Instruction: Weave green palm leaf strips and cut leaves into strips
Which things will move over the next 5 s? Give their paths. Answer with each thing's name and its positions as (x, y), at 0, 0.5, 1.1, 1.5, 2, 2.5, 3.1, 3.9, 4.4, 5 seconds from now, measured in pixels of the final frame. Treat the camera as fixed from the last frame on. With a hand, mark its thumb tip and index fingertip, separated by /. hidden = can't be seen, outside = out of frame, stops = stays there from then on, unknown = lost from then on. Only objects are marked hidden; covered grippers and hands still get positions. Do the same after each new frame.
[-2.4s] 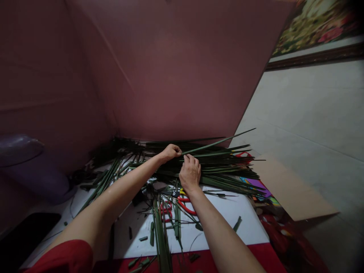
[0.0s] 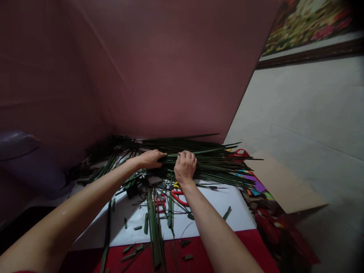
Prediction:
long green palm leaf with dark tip: hidden hidden hidden (193, 143) (194, 150) (188, 154) (187, 155) (176, 147) (117, 81) (104, 47)
left hand: (161, 164)/(167, 155) (164, 157)/(167, 149) (164, 150)/(167, 149) (167, 148)/(166, 149) (162, 150)/(167, 149) (153, 151)/(154, 153) (152, 152)/(155, 152) (146, 151)/(147, 152) (132, 137)/(133, 138) (125, 126)/(124, 126)
right hand: (180, 156)/(179, 154) (178, 156)/(177, 153) (181, 157)/(179, 153) (180, 157)/(178, 150) (179, 158)/(177, 153) (178, 160)/(176, 158) (176, 161)/(175, 161) (176, 161)/(176, 158) stops

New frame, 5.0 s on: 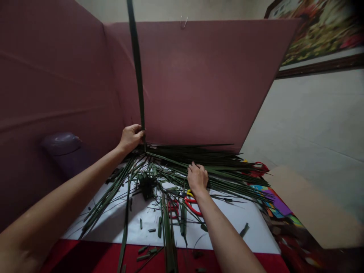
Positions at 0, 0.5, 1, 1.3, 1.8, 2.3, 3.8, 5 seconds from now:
long green palm leaf with dark tip: (138, 68) (159, 139) (155, 160) (162, 167) (194, 143) (175, 148) (205, 158) (168, 152)
left hand: (146, 131)/(146, 131) (159, 181)/(159, 183) (153, 204)/(156, 208) (159, 215)/(161, 220) (191, 226)/(192, 223) (171, 199)/(170, 202) (157, 261)/(164, 249) (173, 199)/(176, 197)
right hand: (191, 168)/(190, 164) (189, 163)/(186, 160) (167, 163)/(163, 168) (168, 177)/(162, 187) (211, 140)/(194, 141) (184, 168)/(178, 174) (202, 188)/(199, 189) (180, 201)/(180, 204)

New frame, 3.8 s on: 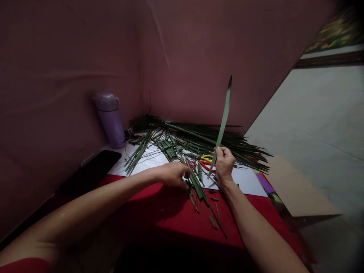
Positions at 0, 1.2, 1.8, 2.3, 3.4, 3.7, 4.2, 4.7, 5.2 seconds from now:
long green palm leaf with dark tip: (224, 125) (196, 115) (177, 119) (183, 136) (184, 134) (188, 135) (187, 137) (187, 136) (174, 129)
left hand: (186, 188)/(190, 182) (198, 151)/(198, 152) (191, 150)/(189, 155) (190, 150)/(188, 156) (190, 151)/(188, 158) (190, 151)/(188, 158) (191, 151)/(188, 156) (192, 152)/(190, 157) (194, 150)/(192, 157)
right hand: (219, 148)/(215, 150) (203, 153)/(202, 157) (193, 159)/(192, 164) (194, 156)/(191, 162) (193, 158)/(191, 164) (190, 160)/(191, 166) (192, 161)/(192, 165) (193, 156)/(195, 161) (193, 160)/(193, 164)

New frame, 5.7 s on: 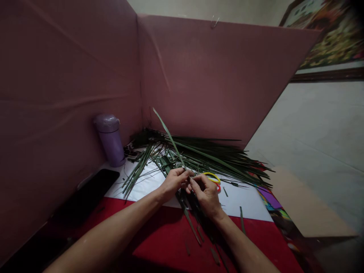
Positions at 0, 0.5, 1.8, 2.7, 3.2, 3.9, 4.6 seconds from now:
long green palm leaf with dark tip: (176, 150) (174, 147) (176, 157) (178, 157) (178, 157) (177, 157) (176, 162)
left hand: (191, 172)/(194, 175) (192, 171)/(193, 173) (187, 174)/(192, 173) (190, 175)/(192, 177) (190, 178)/(192, 175) (189, 174)/(186, 175) (180, 163)/(178, 169)

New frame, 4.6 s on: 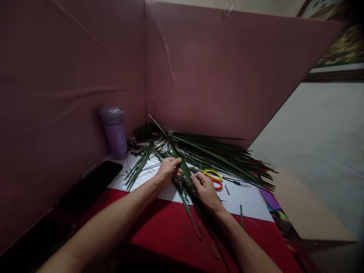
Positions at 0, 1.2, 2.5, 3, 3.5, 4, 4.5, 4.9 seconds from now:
long green palm leaf with dark tip: (179, 158) (169, 162) (175, 159) (182, 154) (181, 153) (179, 155) (178, 152) (183, 147)
left hand: (183, 158)/(181, 164) (155, 143)/(151, 147) (176, 152)/(172, 155) (194, 170)/(190, 174) (191, 166)/(187, 172) (191, 168)/(186, 172) (189, 165)/(183, 170) (192, 166)/(190, 172)

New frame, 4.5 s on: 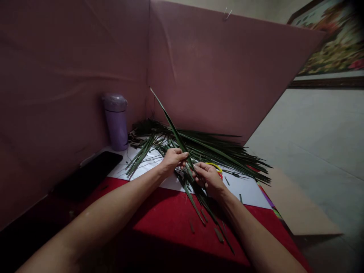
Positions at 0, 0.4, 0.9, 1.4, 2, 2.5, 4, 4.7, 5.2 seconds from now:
long green palm leaf with dark tip: (180, 141) (185, 135) (183, 139) (179, 135) (180, 139) (184, 136) (176, 123) (161, 105) (129, 143)
left hand: (191, 153)/(185, 158) (194, 153)/(192, 160) (193, 157)/(188, 160) (188, 154)/(185, 157) (189, 156)/(187, 159) (192, 161)/(191, 160) (193, 161)/(191, 157) (194, 161)/(193, 158) (195, 160)/(195, 159)
right hand: (194, 165)/(194, 170) (194, 164)/(195, 167) (209, 155)/(207, 161) (207, 167)/(205, 168) (202, 166)/(200, 165) (198, 165)/(199, 169) (194, 167)/(194, 170) (194, 165)/(196, 170) (196, 164)/(197, 169)

